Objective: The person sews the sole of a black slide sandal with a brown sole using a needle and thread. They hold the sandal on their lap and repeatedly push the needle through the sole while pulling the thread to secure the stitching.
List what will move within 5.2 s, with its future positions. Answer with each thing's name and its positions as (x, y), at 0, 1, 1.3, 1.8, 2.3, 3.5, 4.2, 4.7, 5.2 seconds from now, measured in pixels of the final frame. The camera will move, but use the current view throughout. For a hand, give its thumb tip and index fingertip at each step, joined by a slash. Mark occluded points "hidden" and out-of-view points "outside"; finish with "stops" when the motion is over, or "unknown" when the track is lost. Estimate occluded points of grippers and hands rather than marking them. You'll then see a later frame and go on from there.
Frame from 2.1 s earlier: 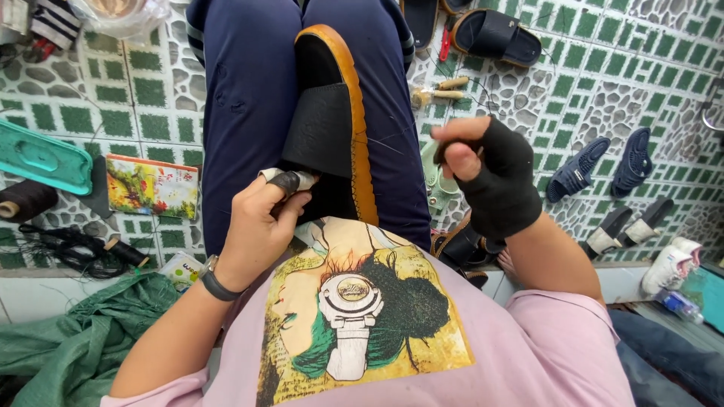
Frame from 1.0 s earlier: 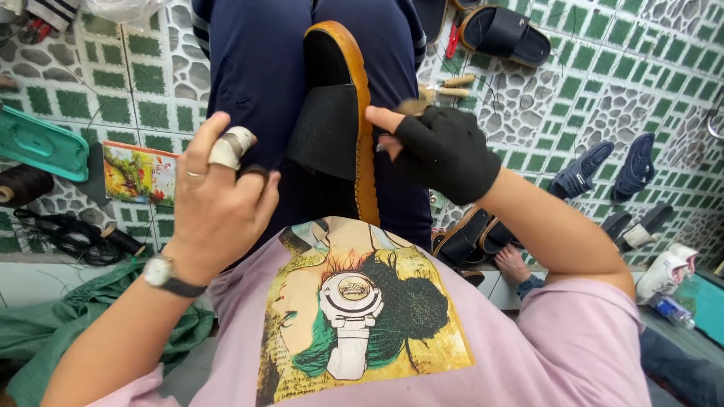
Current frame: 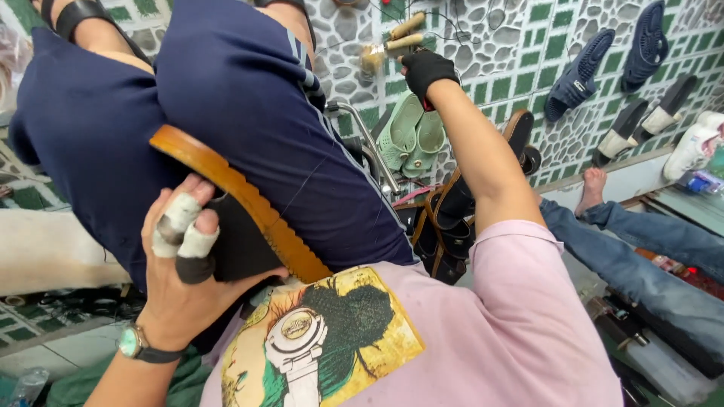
black slide sandal with brown sole: (240, 220) (249, 218) (245, 229) (235, 233) (257, 209) (241, 228) (234, 237) stops
wooden-handled stitching awl: (402, 44) (336, 216) (295, 241) (290, 229) (288, 229) (345, 273) (506, 178) (307, 250) (291, 238)
thin black sewing thread: (303, 187) (303, 187) (303, 187) hidden hidden (297, 197) (322, 190) (187, 307) hidden
left hand: (284, 270)/(214, 213) (290, 285)/(220, 216) (289, 285)/(199, 231) (256, 288)/(160, 264) (275, 270)/(259, 262) (250, 300)/(237, 291) (80, 315)/(67, 323) (166, 370)/(163, 388) (161, 291)/(59, 267)
right hand: (405, 72)/(396, 66) (350, 206)/(309, 209) (323, 231)/(251, 248) (291, 239)/(262, 228) (304, 239)/(266, 233) (313, 291)/(300, 274) (513, 181)/(528, 177) (282, 212)/(234, 230) (312, 222)/(253, 242)

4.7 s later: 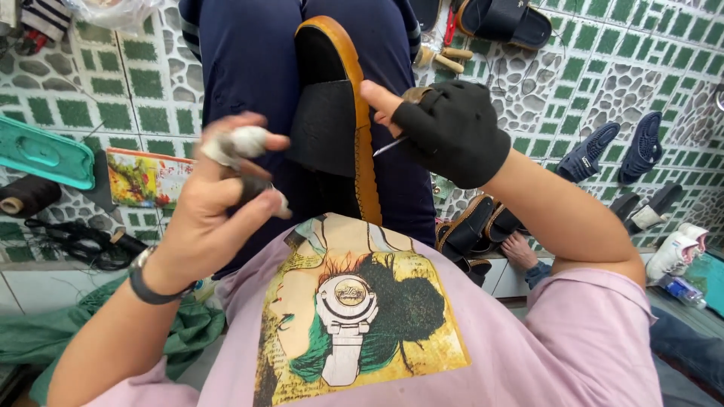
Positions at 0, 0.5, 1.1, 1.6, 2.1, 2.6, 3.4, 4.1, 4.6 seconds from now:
black slide sandal with brown sole: (336, 124) (336, 124) (354, 111) (345, 126) (328, 155) (339, 130) (339, 127) stops
wooden-handled stitching awl: (407, 137) (394, 125) (403, 116) (415, 129) (397, 163) (393, 126) (404, 171) (405, 156) (406, 145)
thin black sewing thread: (292, 153) hidden hidden (398, 108) hidden hidden (390, 135) (403, 111) hidden
left hand: (275, 183)/(257, 209) (271, 135)/(230, 55) (372, 174)/(378, 63) (304, 177)/(288, 149) (326, 219)/(337, 201) (345, 154)/(334, 147) (326, 210)/(333, 191) (126, 180)/(103, 140) (296, 190)/(316, 193)
right hand: (393, 102)/(363, 91) (410, 124)/(370, 110) (409, 111)/(368, 102) (417, 136)/(412, 93) (420, 159)/(417, 144) (389, 134)/(370, 102) (399, 191)/(385, 190) (650, 41)/outside (376, 126)/(360, 93)

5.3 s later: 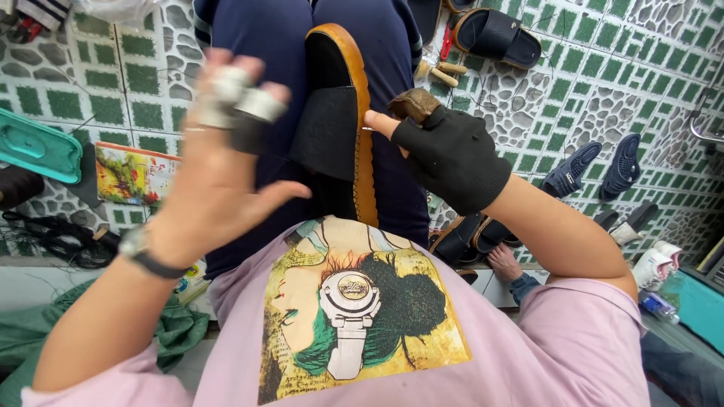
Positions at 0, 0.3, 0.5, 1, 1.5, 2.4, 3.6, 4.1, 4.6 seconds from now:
black slide sandal with brown sole: (338, 129) (350, 131) (347, 127) (343, 137) (343, 130) (355, 142) (347, 132) (344, 133) (338, 135)
wooden-handled stitching awl: (398, 132) (397, 130) (390, 126) (392, 130) (390, 124) (410, 150) (561, 157) (565, 165) hidden
thin black sewing thread: hidden hidden hidden hidden hidden hidden (416, 122) (422, 126) (294, 84)
left hand: (305, 184)/(273, 91) (362, 183)/(370, 87) (359, 176)/(328, 100) (342, 196)/(337, 186) (344, 167)/(347, 163) (368, 165)/(405, 92) (358, 103)/(378, 36) (348, 76)/(362, 20) outside
right hand: (410, 136)/(372, 120) (397, 129)/(366, 113) (382, 130)/(370, 113) (388, 129)/(405, 136) (403, 127)/(373, 115) (397, 146)/(395, 132) (542, 151)/(539, 146) (550, 148)/(545, 143) (596, 123)/(622, 87)

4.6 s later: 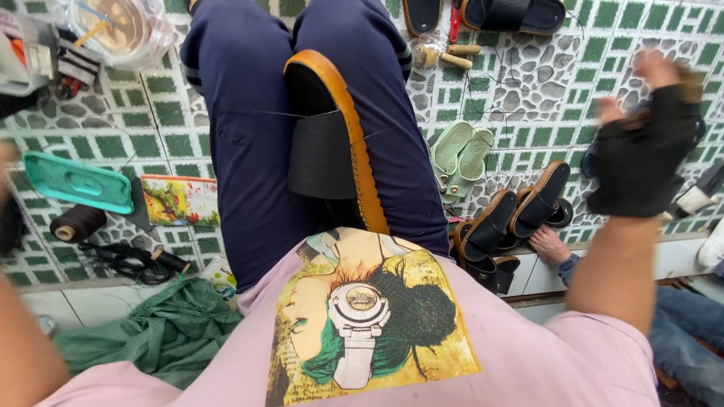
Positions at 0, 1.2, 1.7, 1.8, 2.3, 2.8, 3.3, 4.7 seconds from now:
wooden-handled stitching awl: hidden (385, 138) (379, 136) (379, 133) (382, 143) (419, 139) (395, 137) (382, 144)
thin black sewing thread: (277, 113) hidden (222, 65) (241, 73) (305, 101) (361, 126) hidden hidden
left hand: (33, 129)/(32, 136) (348, 183)/(341, 109) (362, 165)/(358, 99) (342, 205)/(352, 91) (305, 91)/(306, 91) (302, 125)/(298, 100) (311, 118)/(320, 87) (301, 96)/(306, 95)
right hand: (608, 102)/(629, 62) (404, 136)/(354, 126) (362, 142)/(349, 114) (363, 146)/(354, 120) (370, 150)/(366, 117) (432, 140)/(389, 110) (412, 144)/(366, 123) (369, 152)/(363, 123)

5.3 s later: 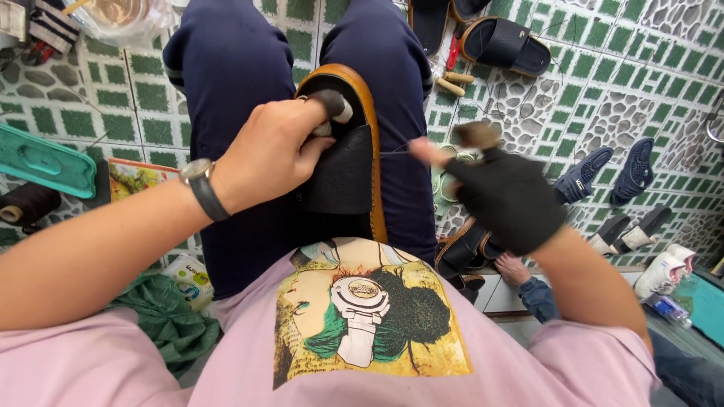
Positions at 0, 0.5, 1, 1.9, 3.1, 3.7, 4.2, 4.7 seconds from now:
black slide sandal with brown sole: (345, 164) (342, 163) (343, 163) (343, 163) (350, 155) (347, 149) (327, 150) (343, 144)
wooden-handled stitching awl: (447, 161) (414, 169) (409, 165) (402, 157) (399, 160) (467, 164) (442, 183) (409, 140)
thin black sewing thread: (393, 153) (355, 143) (320, 134) hidden hidden (412, 119) hidden hidden
left hand: (328, 138)/(329, 127) (305, 115)/(307, 124) (111, 66)/(114, 79) unknown
right hand: (459, 175)/(429, 138) (402, 172)/(393, 157) (654, 119)/(674, 91) (402, 165)/(384, 127) (390, 170)/(385, 134) (465, 189)/(428, 161) (448, 176)/(453, 175) (390, 164)/(393, 105)

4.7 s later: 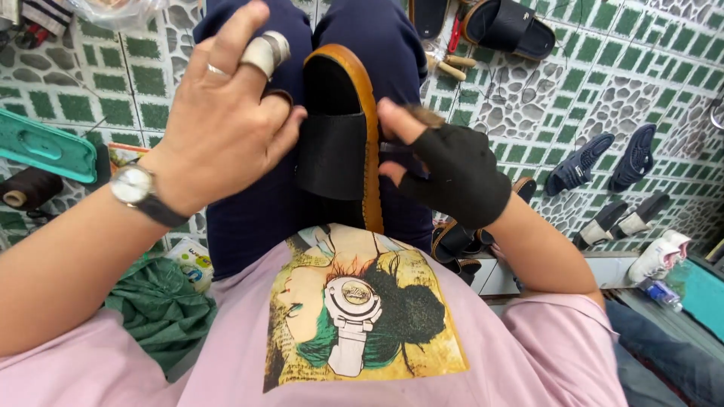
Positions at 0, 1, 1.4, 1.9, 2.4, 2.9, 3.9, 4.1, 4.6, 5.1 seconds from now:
black slide sandal with brown sole: (340, 148) (348, 143) (344, 138) (339, 131) (342, 147) (340, 141) stops
wooden-handled stitching awl: (405, 145) (407, 142) (391, 148) (391, 149) (426, 143) (402, 170) (457, 183) (441, 174) (407, 156) (396, 136)
thin black sewing thread: hidden hidden hidden hidden (383, 134) (386, 142) (394, 158) (398, 128) (345, 98) (280, 63)
left hand: (308, 113)/(271, 118) (370, 185)/(370, 116) (331, 196)/(341, 100) (330, 99)/(330, 98) (322, 120)/(325, 110) (303, 98)/(327, 104) (301, 109)/(278, 133) (61, 73)/(54, 58) (335, 117)/(357, 132) (236, 84)/(159, 65)
right hand: (386, 167)/(390, 111) (408, 146)/(375, 126) (379, 152)/(376, 127) (379, 156)/(377, 127) (422, 139)/(415, 108) (398, 174)/(381, 156) (453, 195)/(450, 194) (647, 100)/(665, 79) (392, 132)/(377, 117) (405, 143)/(369, 114)

